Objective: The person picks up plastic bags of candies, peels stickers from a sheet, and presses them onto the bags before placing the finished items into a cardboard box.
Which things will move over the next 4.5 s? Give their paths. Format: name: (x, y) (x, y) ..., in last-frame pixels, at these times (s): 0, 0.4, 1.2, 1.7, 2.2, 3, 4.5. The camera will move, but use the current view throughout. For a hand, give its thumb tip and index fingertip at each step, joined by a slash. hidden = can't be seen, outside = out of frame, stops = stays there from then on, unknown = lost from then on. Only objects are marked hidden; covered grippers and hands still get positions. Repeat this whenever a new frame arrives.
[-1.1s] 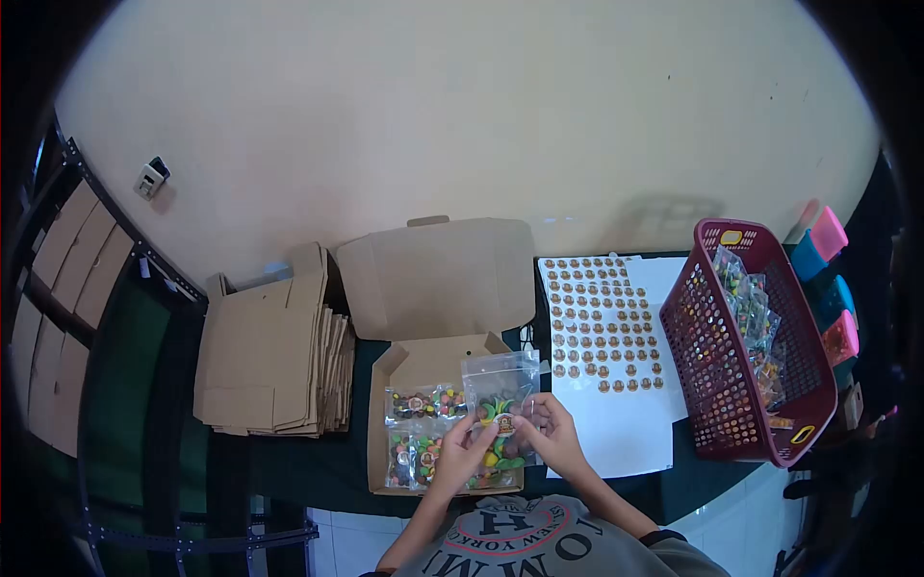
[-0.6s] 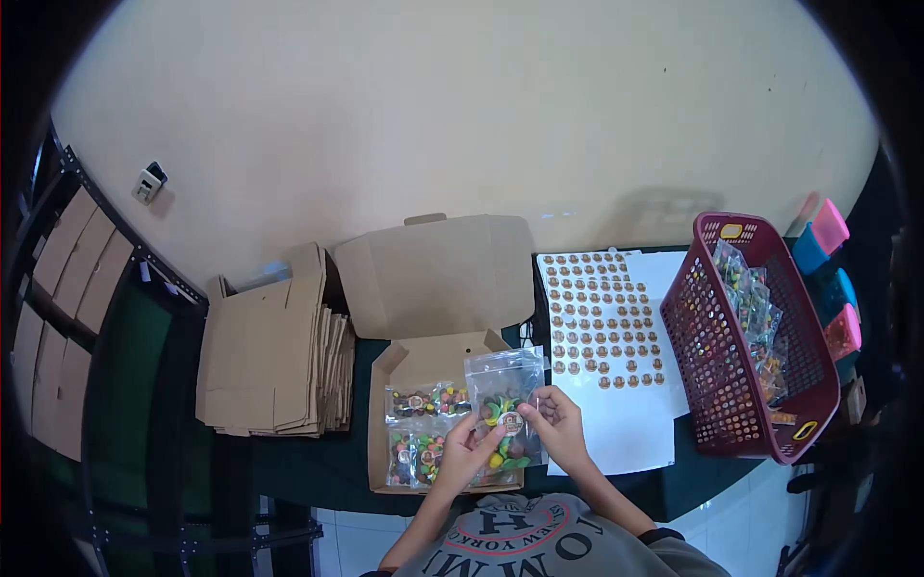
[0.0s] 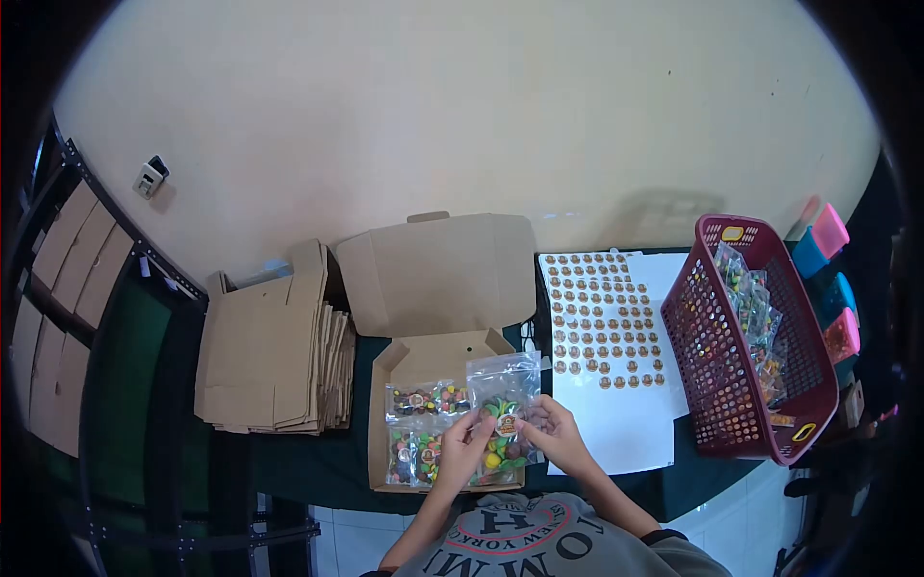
clear plastic bag of colorful candies: (505, 411) (512, 410) (497, 420) (508, 420) (498, 433) (462, 436) (464, 448)
left hand: (496, 421)/(496, 422) (505, 436)/(500, 435) (487, 429)/(477, 424) (501, 431)/(492, 426) (476, 419)/(479, 414) (441, 406)/(441, 410) (472, 432)/(472, 429)
right hand: (516, 428)/(520, 414) (514, 420)/(525, 409) (506, 444)/(514, 422) (509, 440)/(525, 409) (509, 446)/(519, 415) (469, 436)/(487, 433) (480, 443)/(489, 430)

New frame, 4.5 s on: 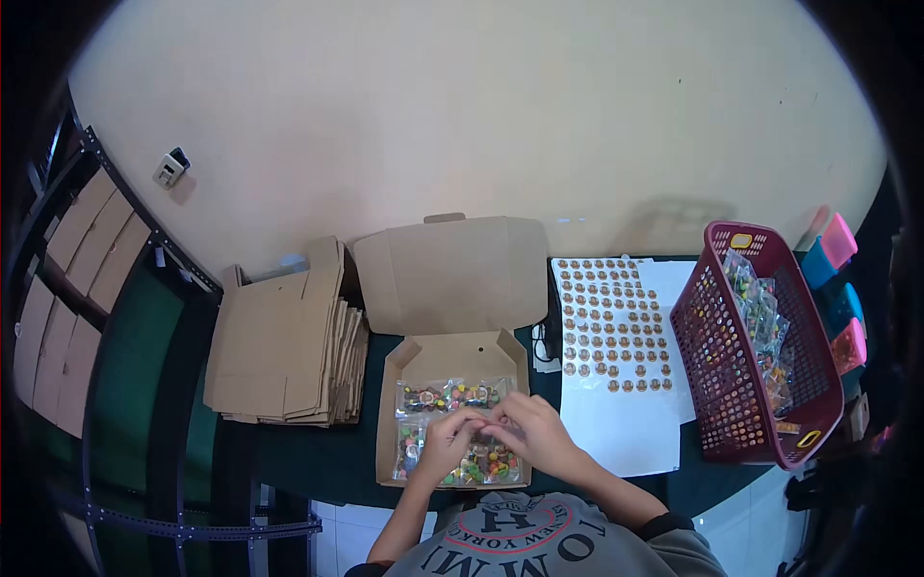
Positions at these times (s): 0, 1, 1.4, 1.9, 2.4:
clear plastic bag of colorful candies: (474, 439) (453, 415) (483, 399) (480, 423) (471, 445)
left hand: (482, 423)/(482, 421) (428, 362)/(437, 371) (483, 412)/(462, 384) (476, 430)/(471, 410) (440, 452)/(428, 434)
right hand: (490, 433)/(499, 421) (475, 431)/(490, 433) (519, 416)/(520, 423) (499, 439)/(501, 414) (479, 454)/(479, 456)

